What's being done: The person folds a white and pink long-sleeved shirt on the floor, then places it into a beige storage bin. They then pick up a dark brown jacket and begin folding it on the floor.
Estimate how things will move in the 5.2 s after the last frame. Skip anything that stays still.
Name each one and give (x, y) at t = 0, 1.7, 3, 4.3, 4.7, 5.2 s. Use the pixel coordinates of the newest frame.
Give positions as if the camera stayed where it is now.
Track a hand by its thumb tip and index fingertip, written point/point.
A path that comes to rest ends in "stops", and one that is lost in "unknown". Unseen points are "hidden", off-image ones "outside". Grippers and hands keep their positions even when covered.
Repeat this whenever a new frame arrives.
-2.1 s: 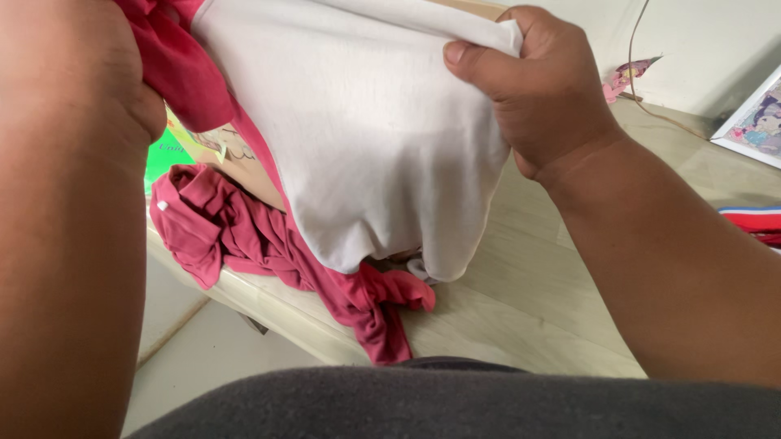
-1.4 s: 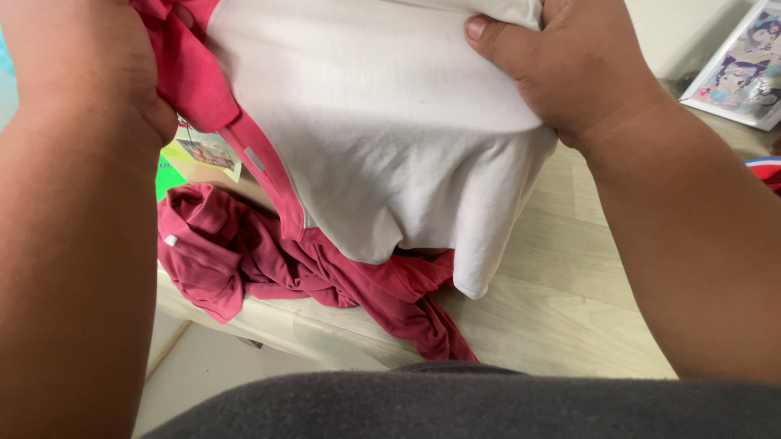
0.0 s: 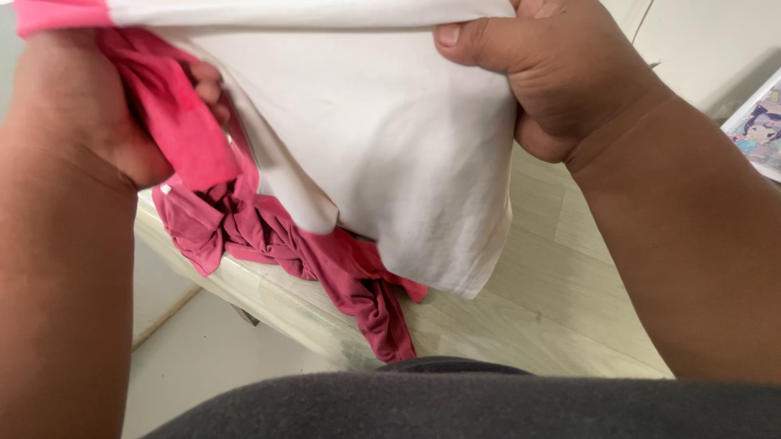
white and pink long-sleeved shirt: (348, 128) (342, 80) (351, 77) (326, 80) (321, 71) (328, 76)
right hand: (444, 40)/outside outside (445, 14)/(444, 6) outside outside outside

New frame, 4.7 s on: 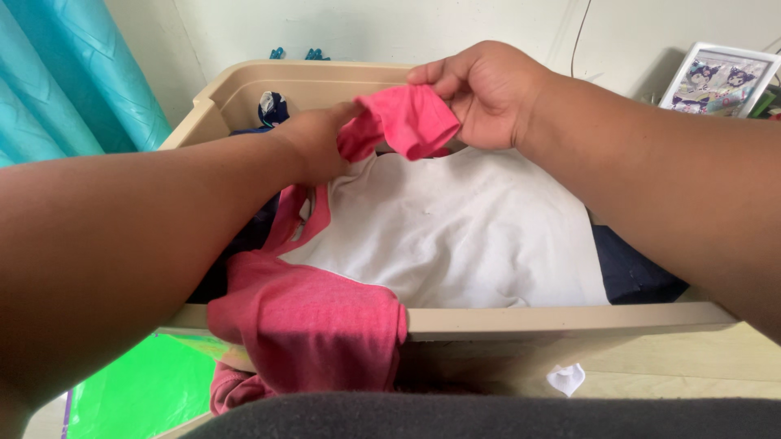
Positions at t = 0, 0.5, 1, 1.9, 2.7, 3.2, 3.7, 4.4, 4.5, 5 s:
white and pink long-sleeved shirt: (427, 226) (427, 225) (426, 226) (426, 231) (428, 233) (421, 238) (418, 235) (416, 225) (417, 222) (406, 225)
left hand: (349, 170)/(359, 106) (320, 130)/(331, 112) (298, 126)/(317, 126) (315, 150)/(312, 146) (334, 150)/(337, 115) (346, 241)/(361, 162) (350, 228)/(367, 164) (348, 292)/(374, 245) (342, 286)/(371, 240) (361, 249)/(406, 220)
right hand: (438, 87)/(409, 79) (443, 135)/(441, 117) (445, 114)/(437, 100) (443, 75)/(446, 84) (432, 144)/(430, 110) (442, 230)/(430, 169) (431, 210)/(424, 164) (521, 293)/(453, 221) (526, 297)/(453, 227) (508, 286)/(446, 228)

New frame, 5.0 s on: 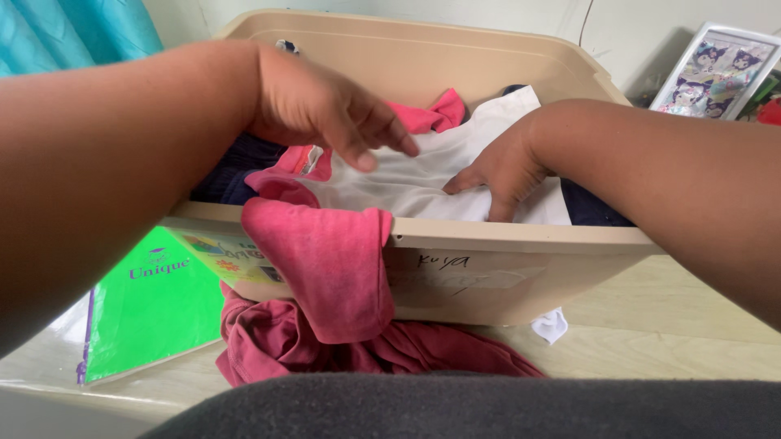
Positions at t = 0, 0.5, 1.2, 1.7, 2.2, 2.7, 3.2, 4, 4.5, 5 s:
white and pink long-sleeved shirt: (409, 183) (417, 177) (418, 191) (407, 183) (409, 185) (413, 184) (412, 182) (417, 193) (422, 196) (425, 202)
left hand: (364, 191)/(409, 172) (360, 202)/(379, 205) (394, 129)/(393, 144) (351, 220)/(363, 208) (329, 250)/(346, 250) (346, 230)/(387, 219) (300, 209)/(352, 127) (315, 209)/(347, 146) (348, 184)/(339, 125) (399, 208)/(393, 129)
right hand: (505, 241)/(447, 189) (484, 227)/(455, 178) (406, 148)/(392, 161) (468, 218)/(458, 208) (481, 262)/(466, 267) (462, 230)/(446, 226) (496, 194)/(481, 139) (498, 195)/(480, 154) (487, 173)/(496, 126) (410, 205)/(403, 142)

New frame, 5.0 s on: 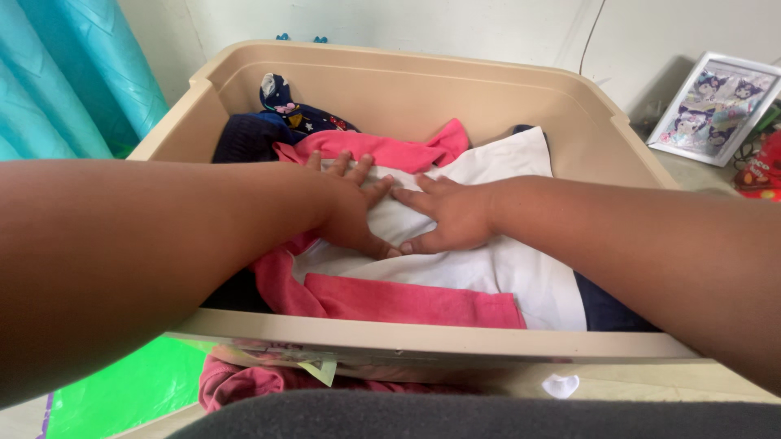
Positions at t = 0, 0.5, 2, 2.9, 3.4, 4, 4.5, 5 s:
white and pink long-sleeved shirt: (421, 244) (416, 234) outside stops
left hand: (396, 260)/(390, 175) (370, 214)/(346, 150) (368, 191)/(345, 150) (525, 195)/(480, 150) (766, 229)/(684, 156) outside outside/(771, 286) outside/(751, 285)
right hand: (406, 255)/(400, 187) (460, 225)/(467, 178) (434, 211)/(431, 162) (504, 193)/(502, 129) (727, 205)/(705, 141) outside outside outside

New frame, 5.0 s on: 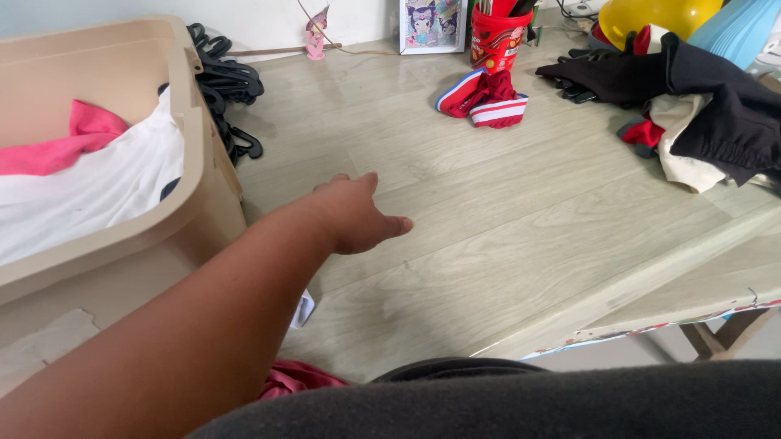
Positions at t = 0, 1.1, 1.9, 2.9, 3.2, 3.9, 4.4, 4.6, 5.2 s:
dark brown garment: (714, 107) (714, 107) (714, 107) (714, 107) (714, 107) (714, 107) (714, 107) outside (723, 140)
left hand: (409, 226)/(368, 178) (497, 198)/(448, 168) (514, 193)/(462, 165) (521, 191)/(470, 162) (544, 190)/(494, 157) (627, 195)/(586, 154) (670, 196)/(627, 156) (684, 187)/(631, 155) (622, 111)/(625, 116)
right hand: (578, 82)/(546, 65) (597, 81)/(563, 71) (603, 85)/(569, 75) (601, 84)/(567, 77) (622, 108)/(604, 104) (649, 183)/(652, 158) (692, 182)/(715, 151) (709, 143)/(713, 128) (683, 107)/(655, 91)

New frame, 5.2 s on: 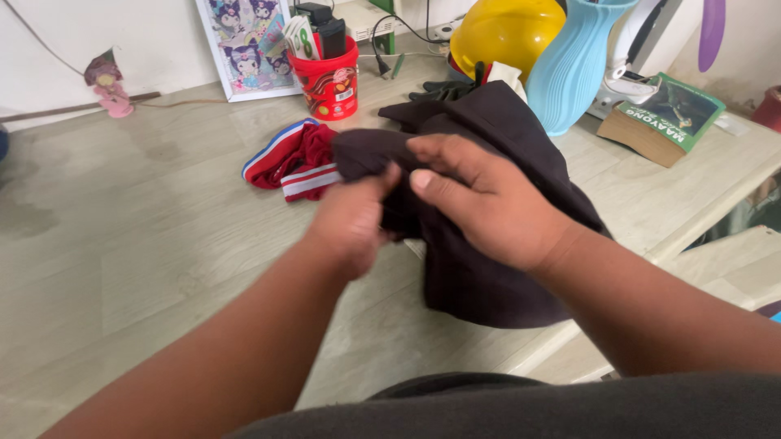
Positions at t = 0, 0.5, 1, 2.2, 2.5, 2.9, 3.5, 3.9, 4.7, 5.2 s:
dark brown garment: (488, 207) (296, 250) (302, 261) (75, 326) outside (1, 397) (111, 369) (114, 363) (154, 351) (212, 318)
left hand: (394, 167)/(408, 169) (95, 162)/(121, 163) (239, 288)/(181, 234) outside outside outside outside/(64, 389) outside/(60, 397) outside (53, 363)/(13, 333)
right hand: (419, 179)/(408, 150) (400, 243)/(399, 200) (376, 294)/(370, 250) (222, 268)/(203, 241) (155, 190)/(125, 196) (133, 196)/(132, 204) (209, 408)/(200, 328) (218, 395)/(212, 320) (284, 188)/(313, 185) (308, 280)/(310, 245)

